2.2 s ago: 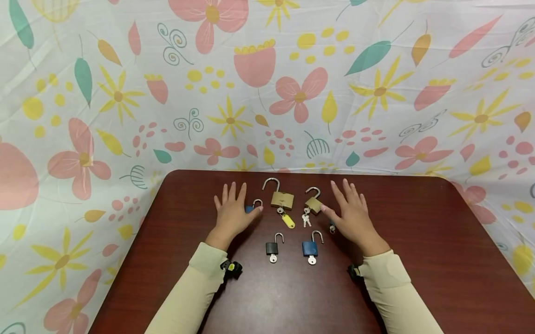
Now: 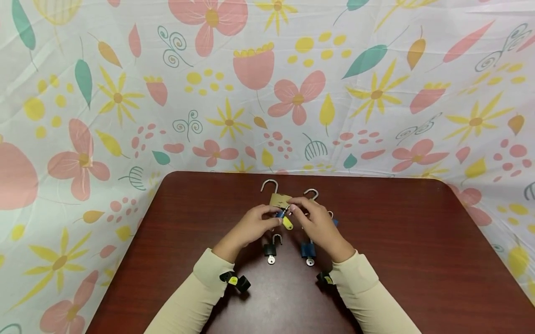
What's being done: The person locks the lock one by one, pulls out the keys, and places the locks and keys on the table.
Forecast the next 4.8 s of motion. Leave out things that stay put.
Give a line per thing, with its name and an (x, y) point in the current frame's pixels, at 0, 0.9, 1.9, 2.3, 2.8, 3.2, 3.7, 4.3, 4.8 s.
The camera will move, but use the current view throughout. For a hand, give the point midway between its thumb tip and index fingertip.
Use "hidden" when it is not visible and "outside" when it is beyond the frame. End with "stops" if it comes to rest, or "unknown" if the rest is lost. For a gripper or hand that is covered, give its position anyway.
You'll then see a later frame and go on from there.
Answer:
medium blue padlock: (282, 214) (287, 217) (289, 218) (288, 217) (281, 208) (274, 203) (279, 205) stops
silver key of the medium blue padlock: hidden (281, 228) (281, 230) (282, 230) (279, 222) (277, 216) (285, 215) stops
left hand: (291, 216) (294, 213) (303, 215) (302, 215) (294, 207) (285, 199) stops
right hand: (298, 204) (301, 200) (306, 202) (304, 202) (296, 199) (293, 213) stops

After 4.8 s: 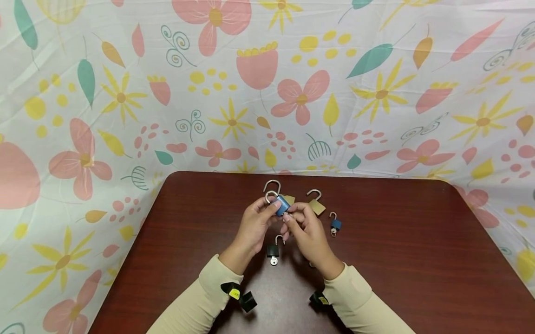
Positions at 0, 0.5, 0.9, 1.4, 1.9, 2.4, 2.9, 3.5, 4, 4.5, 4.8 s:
medium blue padlock: (281, 206) (277, 202) (268, 196) (250, 194) (241, 206) (241, 214) (242, 216) stops
silver key of the medium blue padlock: (286, 215) (282, 213) (289, 210) (335, 203) (364, 214) (361, 230) (360, 234) hidden hidden hidden hidden
left hand: (289, 202) (284, 199) (275, 192) (258, 191) (249, 201) (249, 209) (249, 212) stops
right hand: (295, 215) (293, 213) (302, 214) (345, 207) (372, 216) (371, 230) (371, 235) (357, 224) (347, 226) stops

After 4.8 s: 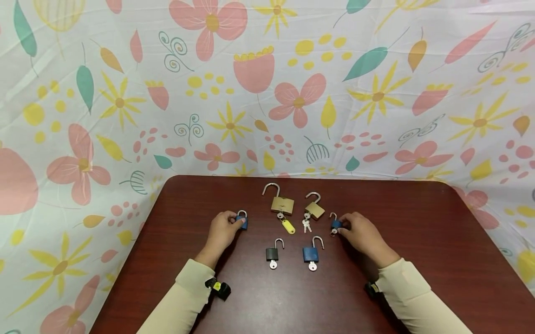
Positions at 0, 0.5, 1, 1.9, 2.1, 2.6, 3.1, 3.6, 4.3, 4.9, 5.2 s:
small blue padlock: (336, 224) (332, 213) (313, 212) (298, 218) (299, 219) (299, 220) (302, 215) (300, 213) (301, 214) (296, 215) (294, 213)
silver key of the small blue padlock: (334, 232) (330, 221) (310, 221) (297, 228) (298, 229) (302, 230) hidden hidden hidden hidden hidden
left hand: (250, 219) (248, 216) (265, 208) (303, 205) (304, 206) (301, 210) (301, 212) (299, 212) stops
right hand: (348, 227) (343, 215) (323, 215) (309, 220) (310, 220) (309, 219) (310, 215) (309, 213) (312, 214) (306, 217) (307, 212)

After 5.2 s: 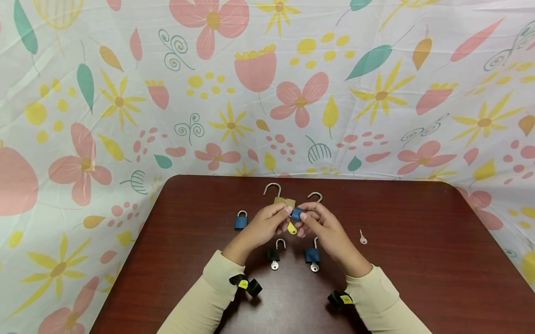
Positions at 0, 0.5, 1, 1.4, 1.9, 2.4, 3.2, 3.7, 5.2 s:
small blue padlock: (296, 213) (294, 212) (294, 211) (294, 211) (289, 208) (274, 199) (245, 201) (228, 211) (228, 223)
silver key of the small blue padlock: hidden (304, 215) (303, 215) (303, 215) (302, 213) (313, 208) (344, 206) (359, 215) (368, 234)
left hand: (298, 215) (298, 210) (300, 205) (300, 205) (295, 202) (282, 193) (254, 191) (238, 203) (238, 216)
right hand: (309, 213) (311, 214) (311, 214) (310, 213) (310, 211) (321, 207) (353, 207) (367, 216) (378, 234)

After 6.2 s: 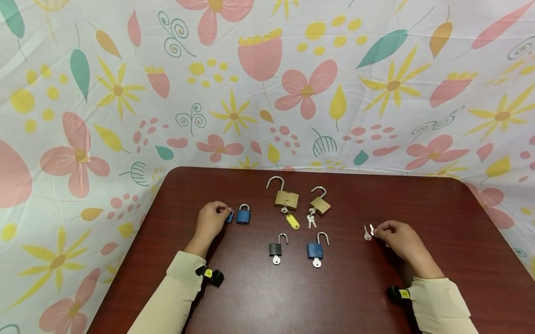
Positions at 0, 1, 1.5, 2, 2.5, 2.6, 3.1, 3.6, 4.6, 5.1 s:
black padlock with key: (275, 249) (275, 249) (275, 249) (276, 248) (276, 247) (278, 247) (287, 236) (297, 226) (300, 211) (301, 210)
left hand: (238, 210) (268, 226) (279, 242) (287, 250) (289, 251) (289, 251) (299, 240) (313, 230) (312, 213) (313, 210)
right hand: (384, 232) (386, 227) (381, 221) (368, 216) (348, 216) (344, 216) (319, 223) (316, 213) (314, 199) (313, 195)

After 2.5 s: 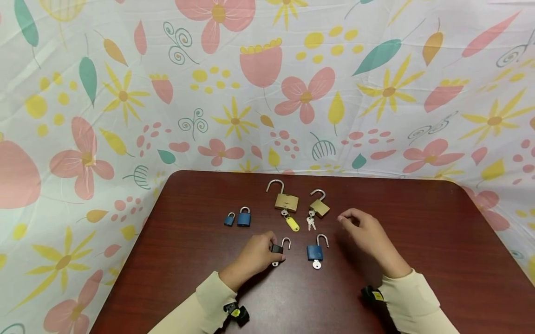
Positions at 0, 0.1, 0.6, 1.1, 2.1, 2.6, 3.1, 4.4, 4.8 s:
black padlock with key: (277, 250) (278, 249) (287, 238) (297, 228) (299, 213) (300, 212) (300, 214) (294, 207) (288, 202)
left hand: (289, 253) (289, 253) (299, 242) (312, 232) (312, 215) (312, 213) (315, 213) (305, 206) (298, 200)
right hand: (347, 218) (343, 219) (319, 225) (316, 215) (313, 201) (312, 197) (314, 199) (307, 198) (304, 205)

